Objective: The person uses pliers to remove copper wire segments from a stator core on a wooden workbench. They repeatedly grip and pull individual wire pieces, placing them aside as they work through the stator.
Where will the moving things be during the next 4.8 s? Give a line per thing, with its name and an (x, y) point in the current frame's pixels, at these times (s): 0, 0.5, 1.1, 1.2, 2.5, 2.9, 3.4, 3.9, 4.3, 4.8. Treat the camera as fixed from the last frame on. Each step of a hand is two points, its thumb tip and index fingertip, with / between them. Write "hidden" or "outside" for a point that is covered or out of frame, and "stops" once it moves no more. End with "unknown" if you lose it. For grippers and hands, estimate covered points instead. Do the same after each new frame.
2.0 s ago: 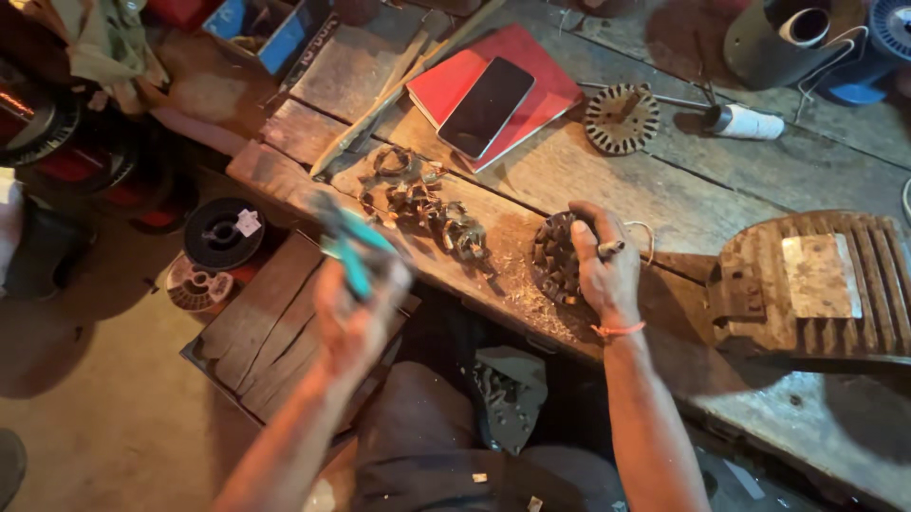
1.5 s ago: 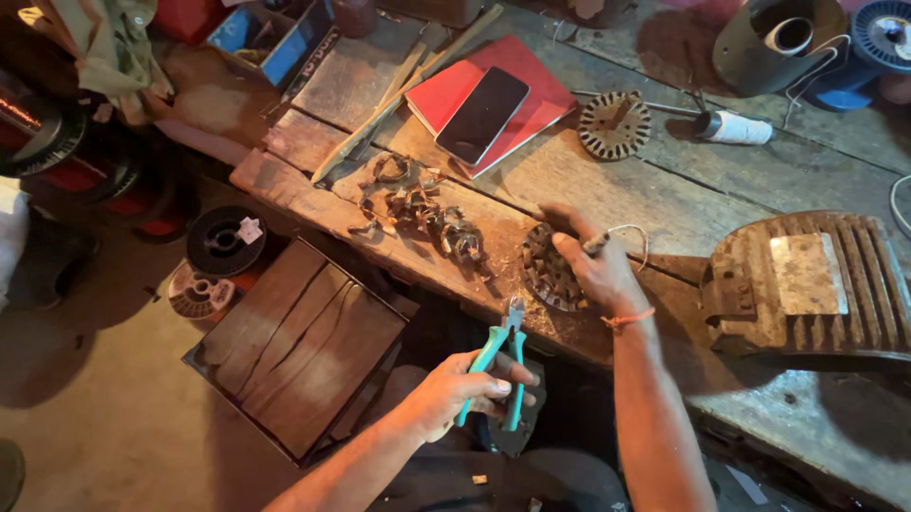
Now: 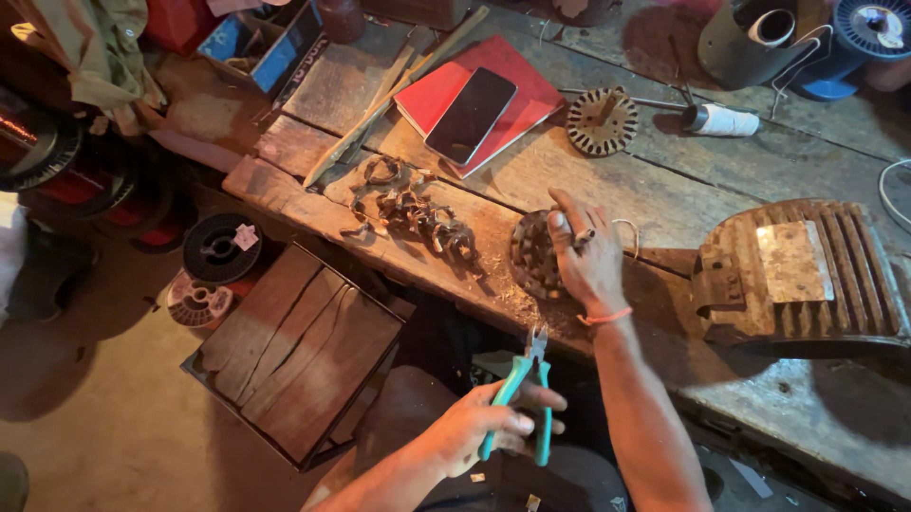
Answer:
teal-handled pliers: (528, 374) (530, 348) (506, 343) (500, 347) (519, 346) (497, 329) (460, 290) (349, 216) (409, 293) (503, 337)
dark stator core with shaft and copper windings: (548, 253) (544, 255) (540, 267) (536, 270) (541, 261) stops
left hand: (521, 425)/(551, 401) (525, 387)/(556, 368) (495, 388)/(503, 381) (494, 395)/(502, 389) (509, 380)/(525, 373) (485, 365)/(499, 360) (443, 332)/(447, 301) (348, 238)/(342, 226) (422, 335)/(433, 303) (489, 377)/(528, 359)
right hand: (552, 215)/(555, 193) (541, 223)/(547, 206) (535, 236)/(535, 207) (533, 243)/(523, 227) (545, 224)/(534, 213) (540, 232)/(528, 215) (535, 220)/(533, 211) stops

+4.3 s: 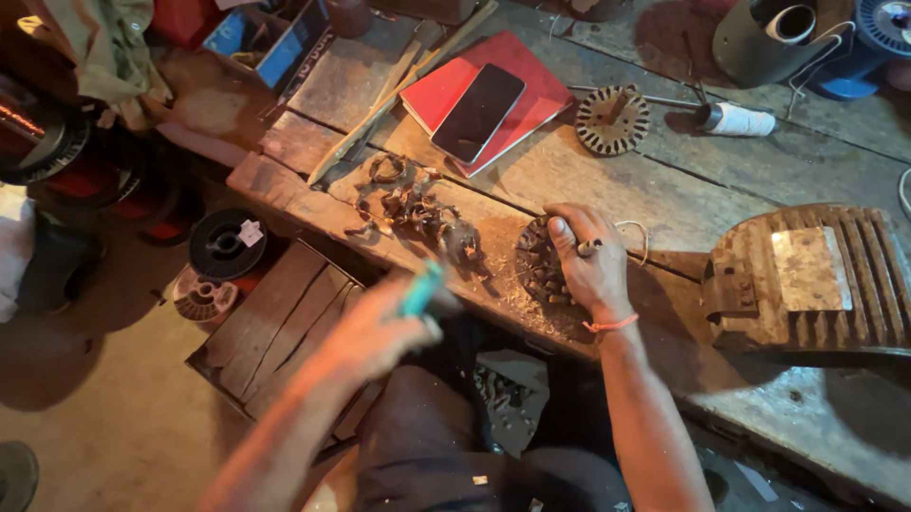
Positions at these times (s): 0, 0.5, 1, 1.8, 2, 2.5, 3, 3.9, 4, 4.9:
teal-handled pliers: (420, 292) (515, 338) (510, 335) (513, 343) (496, 341) (511, 339) (515, 341) (525, 337) (523, 334) (429, 264)
left hand: (433, 335)/(444, 302) (500, 379)/(539, 361) (490, 352)/(532, 359) (510, 373)/(524, 375) (510, 345)/(514, 359) (513, 378)/(512, 367) (510, 383)/(509, 372) (511, 379)/(513, 347) (504, 377)/(506, 351) (422, 271)/(459, 261)
right hand: (551, 220)/(550, 209) (549, 221)/(548, 210) (544, 229)/(544, 212) (539, 234)/(536, 219) (533, 239)/(534, 221) (538, 232)/(541, 218) (537, 232)/(539, 218) (551, 222)/(543, 216) stops

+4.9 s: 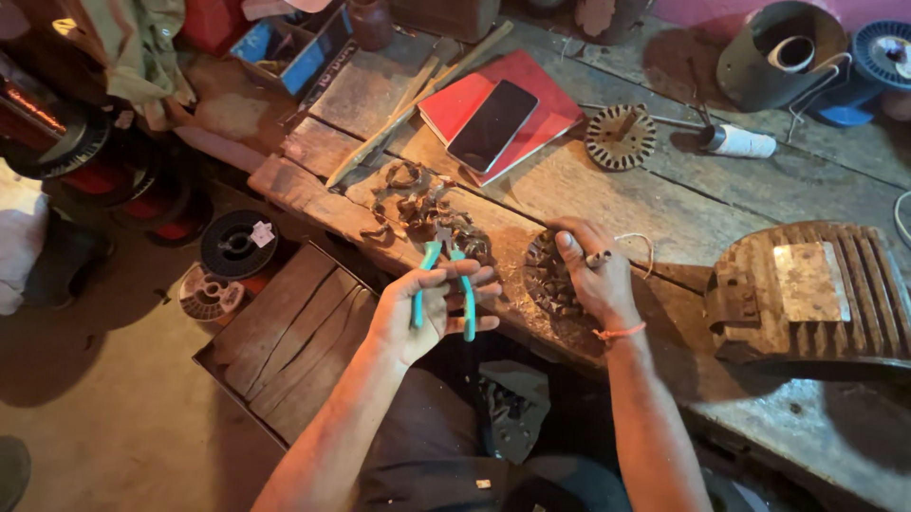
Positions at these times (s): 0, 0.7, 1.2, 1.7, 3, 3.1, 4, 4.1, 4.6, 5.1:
teal-handled pliers: (444, 266) (446, 272) (531, 360) (523, 349) (527, 336) (520, 346) (533, 342) (529, 332) (476, 293) (485, 279)
left hand: (437, 272)/(472, 264) (440, 282)/(476, 276) (519, 397)/(552, 382) (503, 360)/(543, 369) (515, 380)/(519, 352) (521, 384)/(540, 360) (522, 381)/(527, 349) (520, 369)/(523, 339) (486, 317)/(501, 309) (471, 271)/(516, 273)
right hand: (559, 235)/(553, 225) (556, 233)/(556, 223) (562, 243)/(556, 222) (551, 254)/(545, 227) (562, 236)/(557, 217) (565, 235)/(559, 216) (567, 232)/(570, 212) (568, 231)/(573, 211) stops

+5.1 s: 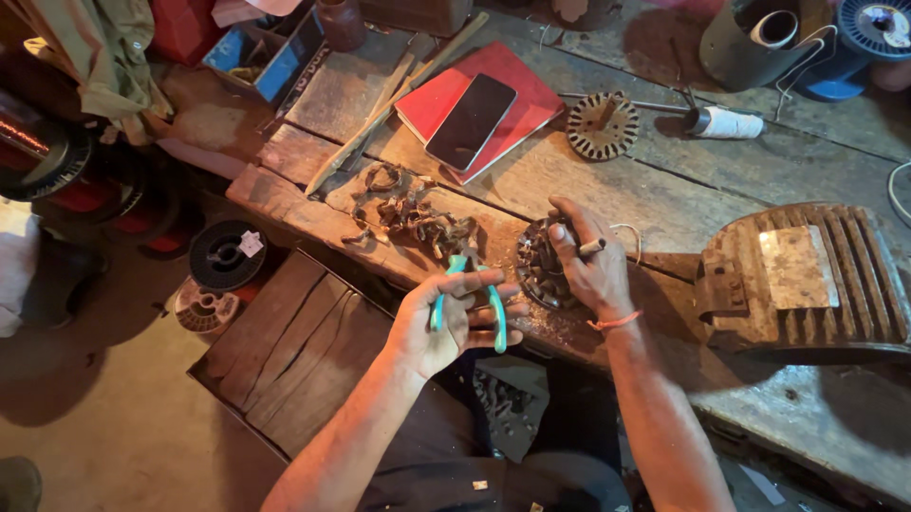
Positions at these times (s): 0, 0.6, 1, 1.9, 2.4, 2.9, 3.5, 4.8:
teal-handled pliers: (468, 282) (520, 341) (510, 336) (505, 337) (509, 348) (525, 332) (522, 269) (406, 255)
left hand: (453, 275)/(500, 274) (506, 363)/(547, 359) (488, 340)/(537, 353) (491, 359)/(515, 360) (511, 373)/(523, 368) (517, 375)/(517, 335) (515, 337)/(533, 326) (396, 259)/(433, 245)
right hand: (553, 226)/(556, 201) (553, 232)/(551, 208) (540, 243)/(539, 214) (535, 243)/(529, 219) (534, 244)/(532, 219) (555, 228)/(548, 205) (547, 240)/(542, 215) (563, 226)/(547, 210)

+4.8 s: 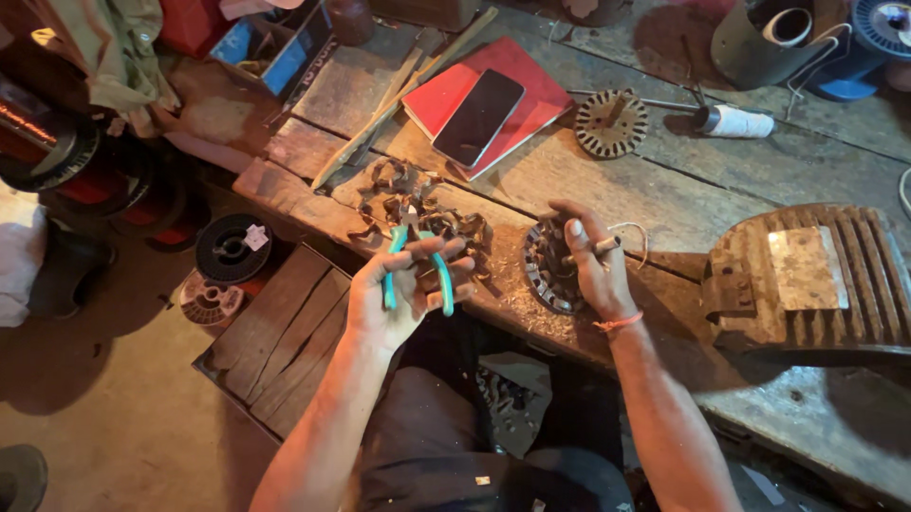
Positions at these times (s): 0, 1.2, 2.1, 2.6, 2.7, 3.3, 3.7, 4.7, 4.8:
teal-handled pliers: (413, 250) (569, 382) (570, 357) (563, 355) (557, 358) (544, 364) (541, 360) (520, 357) (516, 354)
dark stator core with shaft and copper windings: (561, 263) (613, 242) (583, 260) (579, 262) (576, 263) (571, 263) (566, 262) (558, 266) (556, 267)
left hand: (402, 255)/(440, 241) (552, 428)/(592, 405) (535, 384)/(593, 380) (526, 383)/(582, 384) (527, 385)/(579, 386) (536, 399)/(570, 377) (531, 391)/(566, 380) (527, 381)/(541, 378) (512, 367)/(534, 370)
right hand: (571, 224)/(555, 207) (671, 202)/(605, 189) (631, 210)/(572, 209) (621, 211)/(565, 211) (616, 214)/(565, 215) (596, 225)/(572, 212) (581, 230)/(567, 213) (551, 236)/(557, 218) (548, 236)/(555, 218)

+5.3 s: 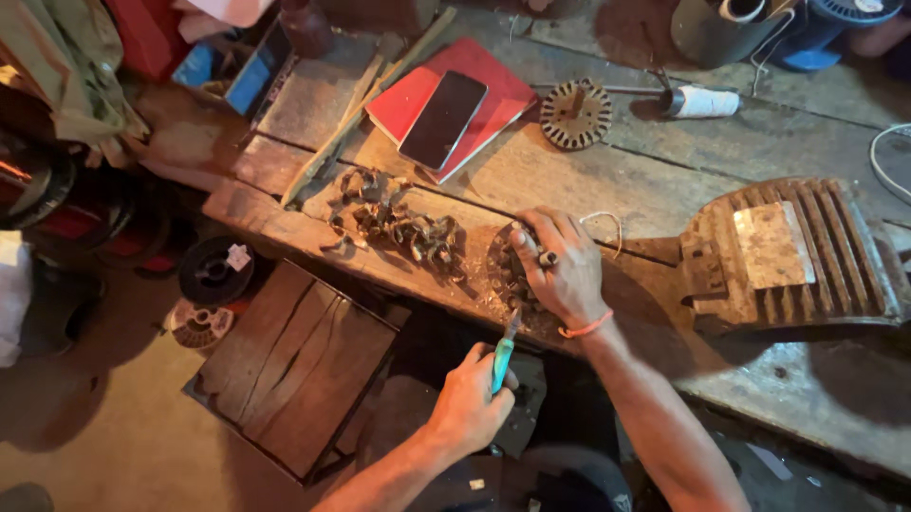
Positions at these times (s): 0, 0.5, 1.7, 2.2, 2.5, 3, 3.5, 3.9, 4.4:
teal-handled pliers: (503, 356) (507, 349) (400, 265) (397, 267) (500, 361) (530, 352) (519, 353) (516, 353) (522, 349)
dark stator core with shaft and copper windings: (527, 265) (529, 265) (541, 261) (546, 261) (542, 258) (544, 261) (543, 266) stops
left hand: (504, 392)/(508, 383) (510, 388)/(515, 380) (398, 272)/(418, 259) (392, 291)/(423, 267) (490, 397)/(523, 377) (515, 370)/(557, 363) (514, 384)/(535, 376) (516, 383)/(527, 375) (526, 395)/(533, 379)
right hand: (517, 236)/(525, 217) (521, 234)/(531, 214) (544, 222)/(542, 211) (551, 225)/(543, 203) (551, 221)/(543, 211) (545, 227)/(537, 212) (538, 236)/(534, 219) (536, 235)/(530, 217) (545, 226)/(534, 223)

